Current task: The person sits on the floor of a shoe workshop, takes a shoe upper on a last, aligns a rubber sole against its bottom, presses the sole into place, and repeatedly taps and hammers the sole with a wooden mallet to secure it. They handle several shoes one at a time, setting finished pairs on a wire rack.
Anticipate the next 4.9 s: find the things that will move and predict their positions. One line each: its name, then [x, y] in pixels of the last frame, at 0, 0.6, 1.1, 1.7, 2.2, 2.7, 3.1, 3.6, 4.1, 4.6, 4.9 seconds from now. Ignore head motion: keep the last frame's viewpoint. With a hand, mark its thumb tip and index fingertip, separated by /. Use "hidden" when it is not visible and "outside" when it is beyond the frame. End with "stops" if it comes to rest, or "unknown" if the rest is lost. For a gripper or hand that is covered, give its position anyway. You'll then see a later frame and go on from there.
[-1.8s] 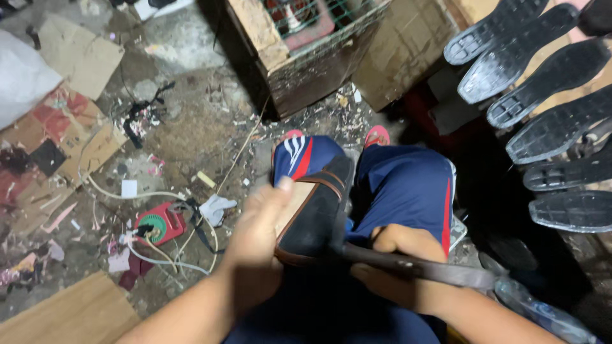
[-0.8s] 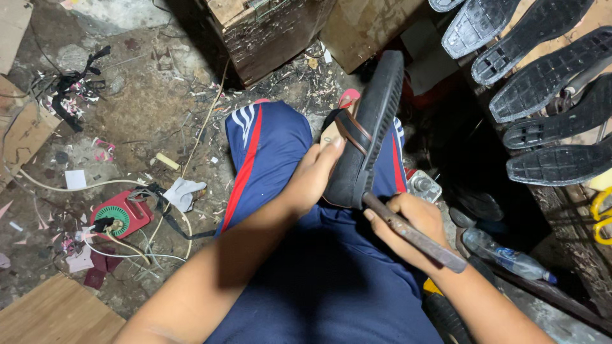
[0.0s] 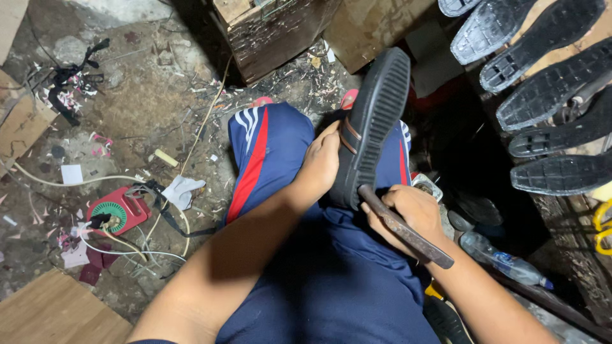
black loafer with brown strap on a last: [370, 129] [366, 121] [365, 128] [365, 126] [311, 168] [316, 173] [320, 171] [314, 170] [310, 173] stops
cobbler's hammer with long metal head: [396, 224] [396, 193] [386, 224] [405, 216] [367, 244] [376, 194] [369, 179] [362, 180] [383, 196] [369, 183] [373, 179]
left hand: [332, 132]/[350, 121] [329, 123]/[345, 118] [329, 126]/[340, 123] [328, 131]/[346, 126] [281, 99]/[321, 115] [292, 110]/[311, 130] [308, 108]/[315, 135] [314, 107]/[313, 136] [313, 102]/[333, 128] [307, 100]/[330, 126] [319, 103]/[327, 135]
right hand: [364, 207]/[387, 209] [361, 191]/[386, 195] [357, 208]/[380, 208] [373, 208]/[406, 200] [342, 245]/[367, 226] [349, 215]/[362, 207] [345, 200]/[357, 202] [329, 211]/[346, 201] [357, 214]/[368, 205] [335, 199]/[353, 190] [332, 201]/[354, 197]

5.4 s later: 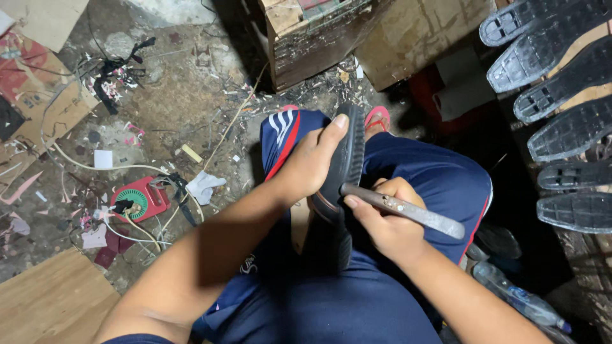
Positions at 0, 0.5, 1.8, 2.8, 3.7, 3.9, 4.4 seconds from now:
black loafer with brown strap on a last: [333, 189] [335, 193] [317, 193] [302, 155] [298, 159] [293, 162] [317, 190]
cobbler's hammer with long metal head: [390, 204] [406, 174] [390, 193] [363, 179] [380, 190] [361, 224] [401, 177]
left hand: [340, 121]/[356, 151] [351, 126]/[353, 147] [326, 122]/[319, 143] [289, 78]/[283, 104] [275, 81]/[288, 105] [279, 89]/[294, 108] [327, 127]/[334, 120]
right hand: [353, 200]/[378, 203] [366, 178]/[391, 183] [354, 197]/[372, 204] [330, 179]/[350, 184] [341, 206]/[365, 205] [327, 221]/[355, 222] [368, 181]/[382, 184]

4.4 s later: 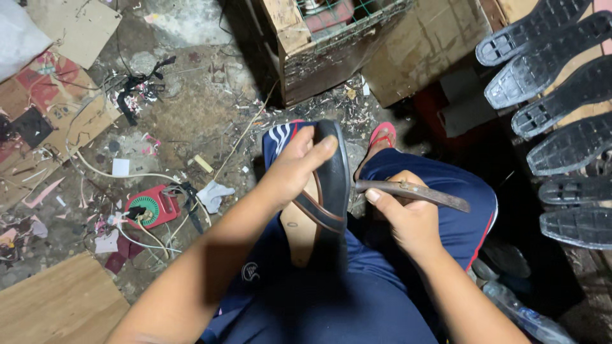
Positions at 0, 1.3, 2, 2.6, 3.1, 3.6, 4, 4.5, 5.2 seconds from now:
black loafer with brown strap on a last: [321, 201] [361, 171] [356, 220] [352, 228] [381, 228] [367, 200] [356, 193] [356, 202] [367, 207]
cobbler's hammer with long metal head: [404, 190] [456, 164] [470, 252] [489, 258] [476, 291] [502, 267] [454, 240] [454, 245] [427, 186]
left hand: [332, 141]/[339, 135] [381, 212]/[360, 123] [374, 261]/[387, 185] [379, 266]/[397, 217] [385, 274]/[395, 210] [391, 256]/[399, 203] [386, 254]/[396, 205] [355, 154]/[339, 126] [359, 159]/[344, 138]
right hand: [371, 193]/[385, 197] [421, 173]/[433, 177] [410, 252]/[445, 252] [422, 267]/[466, 265] [436, 290]/[462, 270] [447, 265]/[458, 267] [412, 242]/[432, 245] [412, 251]/[433, 253] [387, 208]/[404, 208]

